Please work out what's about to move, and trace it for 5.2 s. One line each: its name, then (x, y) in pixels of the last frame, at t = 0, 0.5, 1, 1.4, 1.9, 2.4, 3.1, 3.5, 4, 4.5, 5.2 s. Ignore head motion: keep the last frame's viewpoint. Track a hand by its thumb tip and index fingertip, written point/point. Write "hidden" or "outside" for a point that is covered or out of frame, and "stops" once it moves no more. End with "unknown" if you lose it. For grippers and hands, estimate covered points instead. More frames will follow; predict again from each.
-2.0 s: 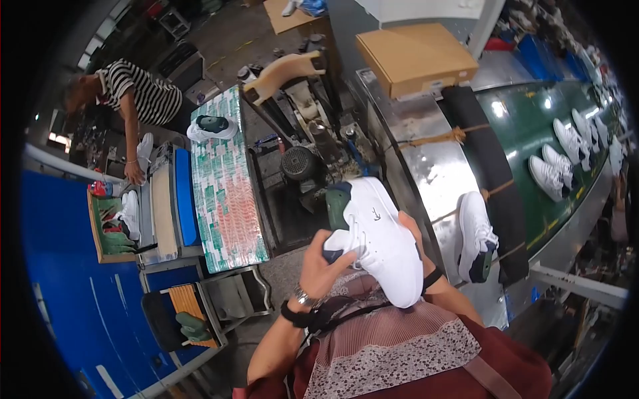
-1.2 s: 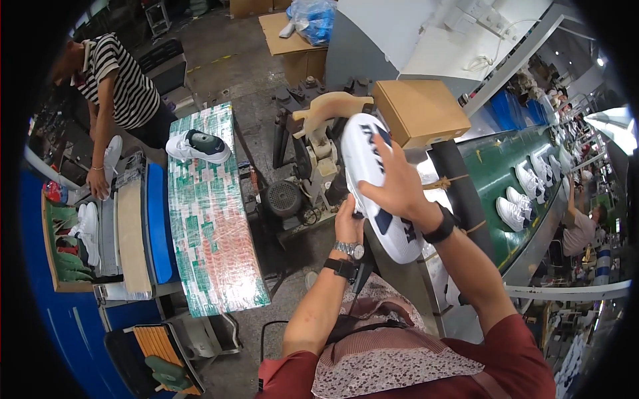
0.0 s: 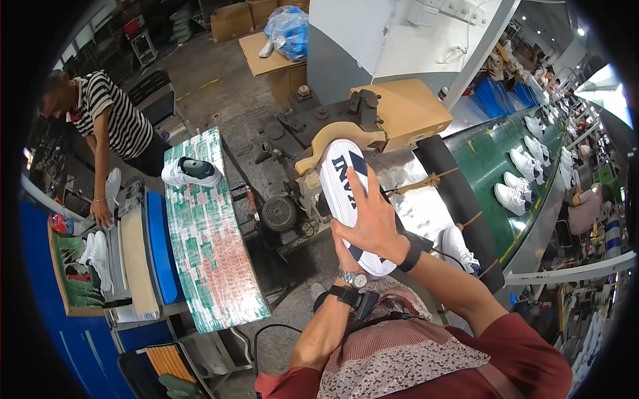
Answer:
white sneaker with navy trim: (355, 204) (356, 195) (359, 197) (357, 200) (368, 225) (313, 292) (425, 206) (431, 206) stops
white sneaker with navy trim: (458, 249) (458, 249) (458, 249) (458, 249) (458, 249) (458, 249) (458, 249) (464, 255) (454, 271) (360, 201) (359, 205)
green shoe last: hidden hidden hidden hidden hidden (321, 201) (488, 288) (480, 306) stops
green shoe last: (471, 286) (471, 286) (471, 286) (471, 286) (471, 286) (471, 286) (471, 286) (468, 280) (463, 256) hidden hidden
left hand: (330, 224)/(354, 206) (338, 221)/(359, 201) (347, 218)/(372, 201) (340, 221)/(362, 204) (342, 254)/(361, 239) (295, 302)/(296, 290) (412, 227)/(399, 200) (415, 257)/(418, 229) (425, 294)/(421, 256) (358, 211)/(365, 212) (342, 218)/(371, 206)
right hand: (337, 224)/(355, 167) (347, 219)/(352, 163) (350, 219)/(354, 163) (346, 222)/(354, 166) (364, 258)/(387, 206) (334, 199)/(313, 199) (476, 306)/(503, 298) (452, 292)/(467, 276) (477, 254)/(461, 237) (352, 190)/(372, 155) (341, 198)/(362, 154)

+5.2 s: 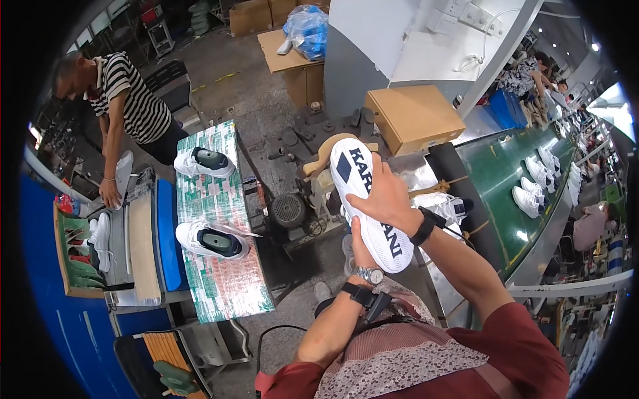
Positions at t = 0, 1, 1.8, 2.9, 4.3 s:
white sneaker with navy trim: (441, 207) (441, 207) (441, 207) (441, 207) (450, 229)
white sneaker with navy trim: (369, 204) (362, 200) (368, 193) (320, 288) (437, 204)
green shoe last: hidden hidden hidden (377, 222) (440, 319)
left hand: (352, 217)/(380, 207) (386, 238)/(381, 226) (366, 232)/(339, 225) (318, 311)/(299, 295) (442, 206)/(448, 204)
right hand: (353, 197)/(375, 155) (358, 178)/(363, 156) (349, 146)/(335, 133) (381, 248)/(368, 209) (428, 323)/(440, 334)

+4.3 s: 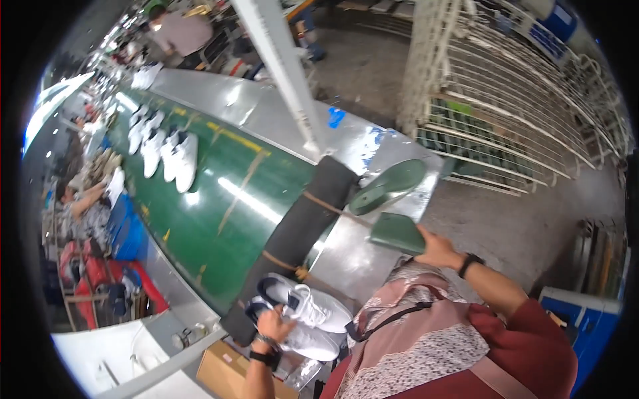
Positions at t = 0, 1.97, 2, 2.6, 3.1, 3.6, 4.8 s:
white sneaker with navy trim: (310, 304) hidden hidden hidden hidden (197, 187) (197, 187)
white sneaker with navy trim: (300, 337) hidden hidden hidden hidden (224, 195) (224, 195)
green shoe last: (387, 187) (430, 207) (438, 210) (455, 193) hidden hidden hidden
green shoe last: (399, 234) (438, 163) (438, 163) (438, 163) hidden hidden hidden
left hand: (293, 325)/(282, 311) (397, 225)/(408, 203) (406, 225)/(418, 207) (404, 223)/(417, 184) (404, 228)/(412, 190) (445, 284)/(428, 281) (470, 380)/(461, 394)
right hand: (415, 258)/(416, 226) (451, 211)/(437, 213) (456, 218)/(440, 220) (444, 208)/(448, 205) (444, 210)/(448, 206) (446, 227)/(440, 223) outside

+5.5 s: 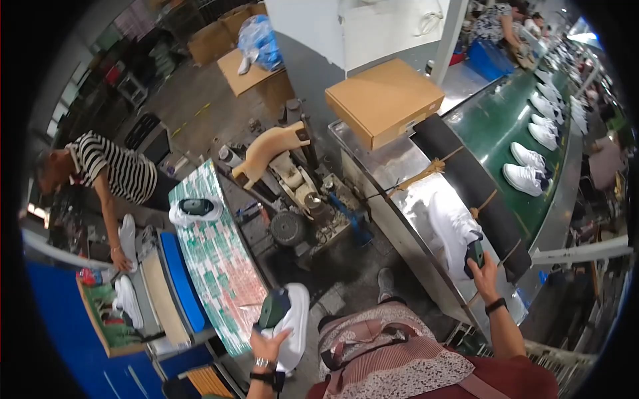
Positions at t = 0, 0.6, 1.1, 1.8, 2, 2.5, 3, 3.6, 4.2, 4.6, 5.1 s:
white sneaker with navy trim: (288, 325) (370, 220) (341, 208) (356, 214) (362, 212) (357, 218) (351, 215) (351, 194) (351, 238) (338, 334) (407, 203)
white sneaker with navy trim: (455, 231) (465, 219) stops
green shoe last: (272, 309) hidden hidden hidden hidden hidden hidden hidden hidden (308, 231) (502, 237)
green shoe last: (474, 255) (484, 246) (484, 246) (484, 246) (484, 246) (484, 246) (484, 246) (484, 246) (484, 246) (484, 246) (471, 245)
left hand: (289, 330)/(264, 322) (342, 216)/(361, 206) (322, 206)/(346, 187) (341, 227)/(362, 205) (341, 231)/(360, 208) (339, 235)/(364, 214) (356, 249)/(377, 236) (357, 239)/(337, 241) (352, 292)/(329, 281) (334, 358)/(312, 352) (376, 242)/(365, 222)
right hand: (468, 264)/(478, 256) (366, 207)/(378, 165) (308, 209)/(312, 153) (334, 222)/(327, 167) (337, 224)/(334, 167) (337, 231)/(340, 171) (302, 149)/(320, 156) (318, 162)/(297, 153) (311, 197)/(322, 160) (309, 220)/(299, 222) (488, 264)/(523, 245)

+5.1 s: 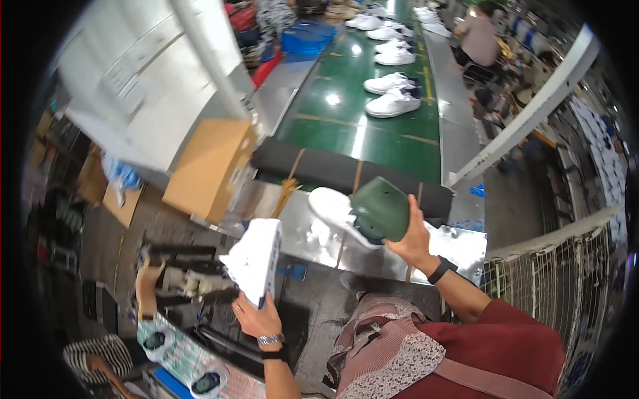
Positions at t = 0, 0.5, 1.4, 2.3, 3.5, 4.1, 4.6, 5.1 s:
white sneaker with navy trim: (255, 259) (293, 220) stops
white sneaker with navy trim: (341, 214) (341, 214) (243, 285) (229, 252) (218, 259) (249, 317) (293, 363) (247, 220)
green shoe last: (380, 210) (430, 231) stops
green shoe last: (360, 244) (363, 229) hidden hidden hidden (183, 322) (204, 340) (380, 244)
left hand: (267, 297)/(244, 291) (308, 266)/(302, 243) (273, 299)/(241, 292) (247, 290)/(237, 302) (237, 304)/(226, 308) (281, 358)/(254, 351) (312, 388)/(286, 392) (255, 264)/(233, 251)
right hand: (388, 242)/(413, 197) (365, 244)/(372, 217) (226, 290)/(211, 251) (168, 234)/(190, 233) (157, 258)/(151, 260) (200, 319)/(213, 304) (209, 338)/(199, 320) (379, 265)/(389, 226)

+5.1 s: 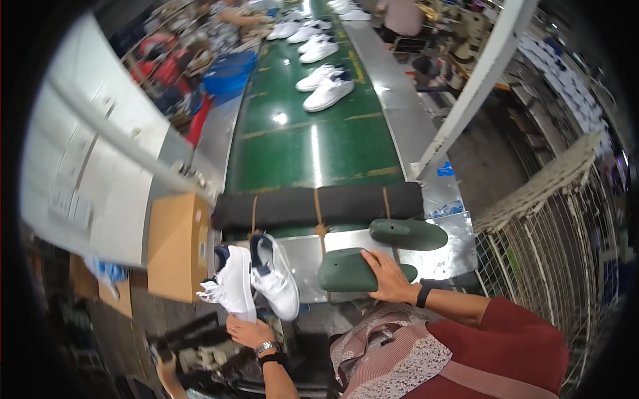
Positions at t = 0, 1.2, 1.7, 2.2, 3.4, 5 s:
white sneaker with navy trim: (275, 276) (324, 179) (340, 160) stops
white sneaker with navy trim: (232, 283) (312, 148) (345, 126) stops
green shoe last: (408, 234) (408, 234) (417, 225) (402, 262) (461, 361) hidden
green shoe last: (361, 270) (384, 270) (412, 336) (442, 365) hidden hidden
left hand: (255, 320)/(231, 317) (317, 161)/(317, 154) (388, 242)/(396, 219) (378, 281)/(366, 265) (460, 344)/(468, 352) outside
right hand: (368, 288)/(365, 250) (381, 287)/(400, 273) (414, 338)/(411, 342) (451, 368)/(436, 367) (450, 373)/(450, 365) (422, 360)/(416, 355)

